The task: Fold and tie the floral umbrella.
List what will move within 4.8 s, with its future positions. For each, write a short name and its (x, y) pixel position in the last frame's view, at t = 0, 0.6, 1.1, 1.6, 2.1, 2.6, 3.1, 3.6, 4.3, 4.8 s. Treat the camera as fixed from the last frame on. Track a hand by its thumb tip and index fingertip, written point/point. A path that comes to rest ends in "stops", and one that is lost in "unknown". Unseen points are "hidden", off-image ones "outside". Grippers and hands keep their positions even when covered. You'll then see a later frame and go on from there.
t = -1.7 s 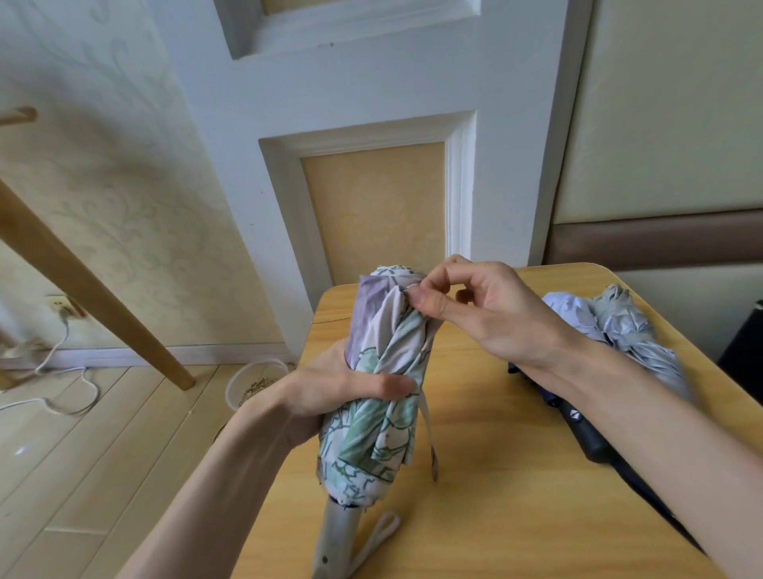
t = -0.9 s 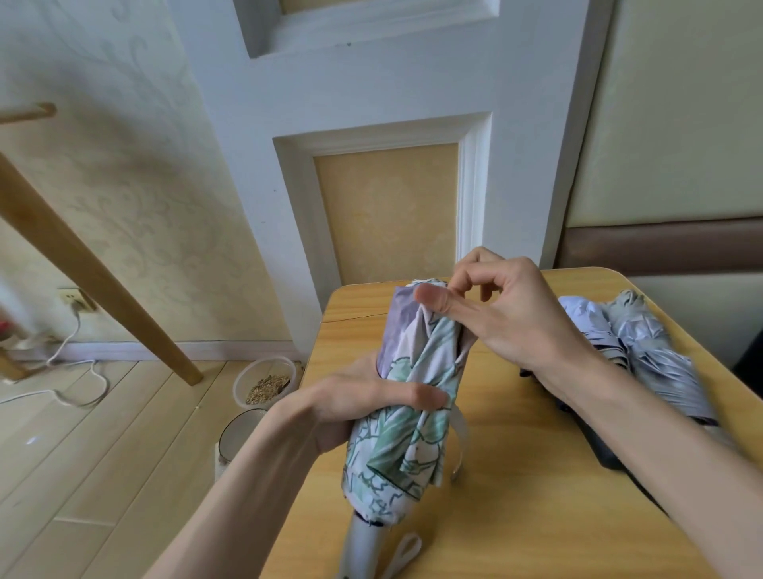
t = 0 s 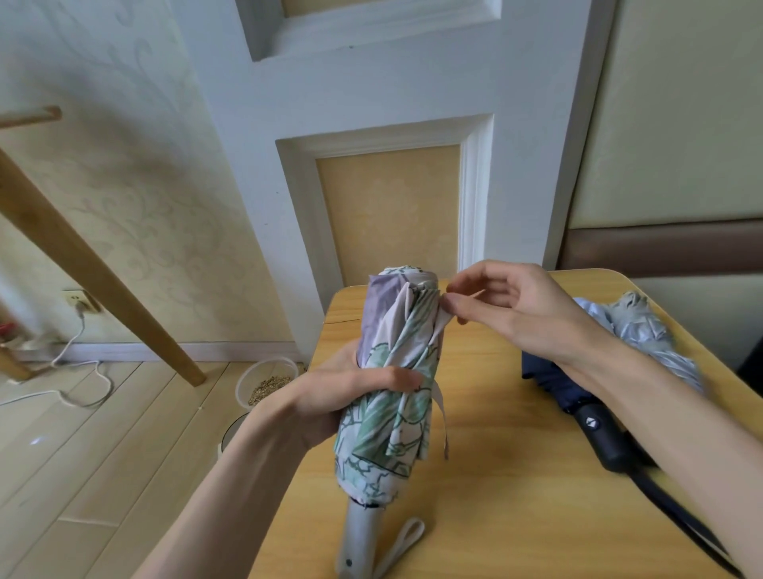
floral green and white umbrella: (386, 408) (385, 407) (391, 380) (373, 340) (361, 338) (354, 335) (345, 334) (341, 328) (380, 347) (386, 354)
left hand: (424, 385)/(426, 347) (424, 389)/(433, 341) (417, 348)/(407, 341) (405, 313)/(371, 303) (381, 302)/(368, 303) (374, 302)/(359, 300) (368, 303)/(348, 296) (348, 297)/(359, 280) (409, 315)/(393, 321) (410, 297)/(401, 308)
right hand: (444, 300)/(445, 298) (445, 285)/(431, 320) (408, 339)/(425, 301) (401, 364)/(404, 310) (396, 407)/(384, 322) (389, 406)/(390, 322) (389, 406)/(391, 331) (394, 403)/(382, 349) (422, 318)/(413, 320) (407, 345)/(405, 335)

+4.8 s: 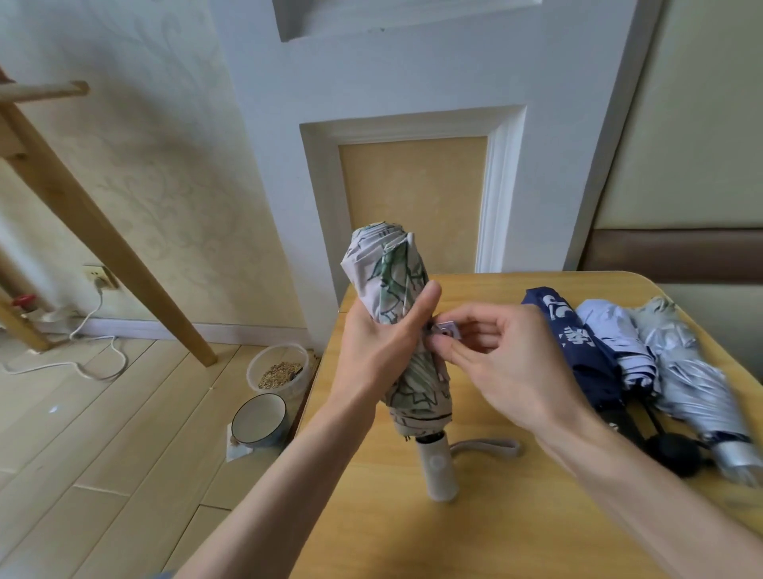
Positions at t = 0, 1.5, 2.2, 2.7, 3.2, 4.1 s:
floral green and white umbrella: (408, 346) (432, 349) (415, 336) (411, 335) (406, 342) (429, 370)
left hand: (436, 289)/(424, 300) (428, 313)/(467, 344) (415, 308)/(442, 318) (412, 304)/(436, 318) (404, 298)/(434, 326) (478, 371)/(448, 381)
right hand: (430, 338)/(429, 327) (466, 330)/(463, 337) (452, 329)/(442, 325) (441, 335)/(436, 324) (444, 342)/(423, 326) (484, 299)/(498, 278)

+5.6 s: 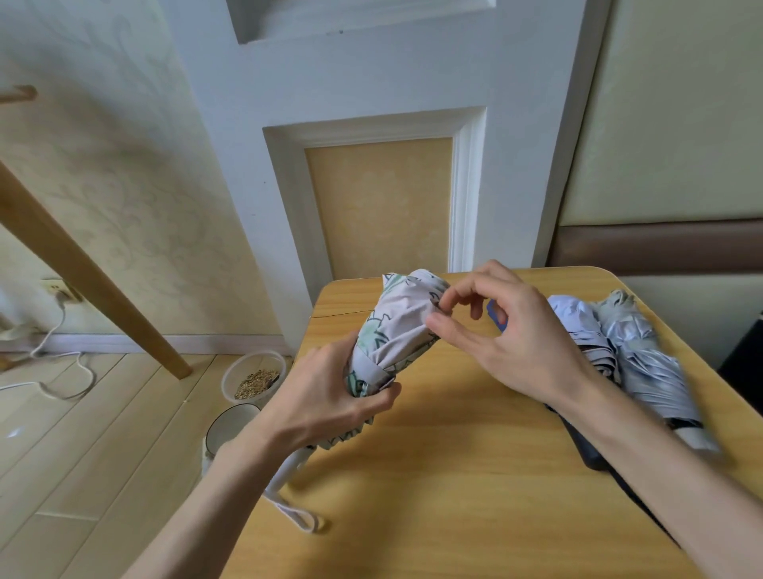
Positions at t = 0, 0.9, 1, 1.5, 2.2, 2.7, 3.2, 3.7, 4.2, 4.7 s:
floral green and white umbrella: (367, 370) (391, 372) (391, 372) (387, 370) (384, 357) (368, 363) (364, 358) (379, 368) (388, 364) (387, 384)
left hand: (395, 387)/(378, 366) (403, 402)/(386, 352) (399, 406)/(387, 351) (381, 402)/(381, 345) (379, 380)/(377, 320) (393, 392)/(367, 361) (378, 381)/(362, 339) (378, 394)/(372, 345) (402, 387)/(380, 327) (388, 412)/(380, 365)
right hand: (431, 318)/(443, 316) (445, 324)/(459, 324) (444, 322)/(456, 326) (447, 304)/(451, 313) (450, 296)/(443, 289) (464, 304)/(450, 291) (448, 316)/(453, 314) (497, 245)/(486, 256) (444, 324)/(442, 296) (464, 289)/(468, 289)

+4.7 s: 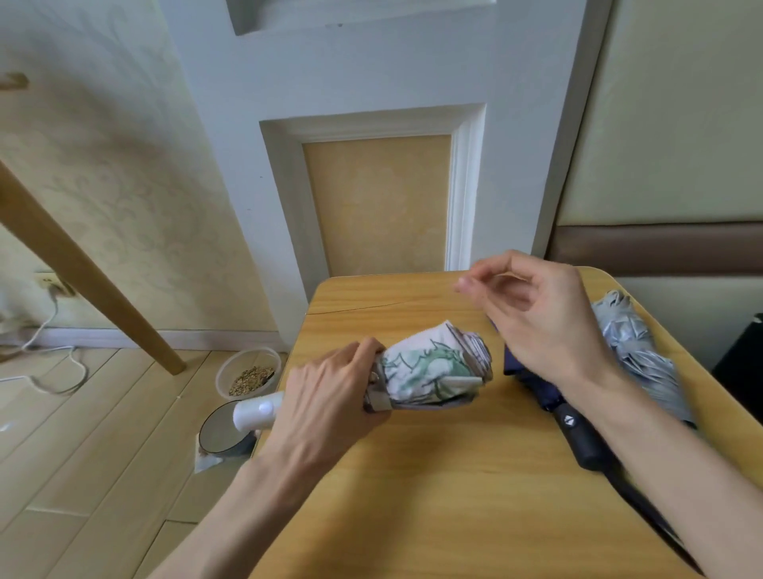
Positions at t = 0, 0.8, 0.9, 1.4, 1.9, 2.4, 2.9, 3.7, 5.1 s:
floral green and white umbrella: (381, 382) (423, 375) (452, 365) (496, 346) (495, 351) (495, 351) (495, 351) (495, 351) (392, 334)
navy umbrella with white print: (544, 384) (544, 384) (544, 384) (544, 384) (544, 384) (544, 384) (544, 384) (544, 384) (432, 340)
small lavender umbrella with black knob: (588, 333) (588, 333) (588, 333) (591, 337) (656, 307) (657, 297) (571, 323) (549, 322) (502, 313)
silver folding umbrella: (644, 361) (644, 361) (644, 361) (644, 361) (644, 361) (644, 361) (644, 361) (644, 361) (468, 330)
left hand: (382, 410)/(374, 362) (455, 368)/(431, 362) (481, 356)/(451, 357) (551, 335)/(499, 302) (675, 463)/(612, 307) (601, 428)/(605, 311) (446, 284)/(455, 285) (449, 295)/(456, 286) (441, 327)/(433, 299)
right hand: (460, 287)/(464, 287) (506, 314)/(503, 304) (560, 325)/(561, 314) (563, 342)/(580, 340) (630, 321)/(625, 309) (616, 313)/(604, 308) (590, 304)/(587, 293) (564, 293)/(573, 301) (461, 325)/(494, 291)

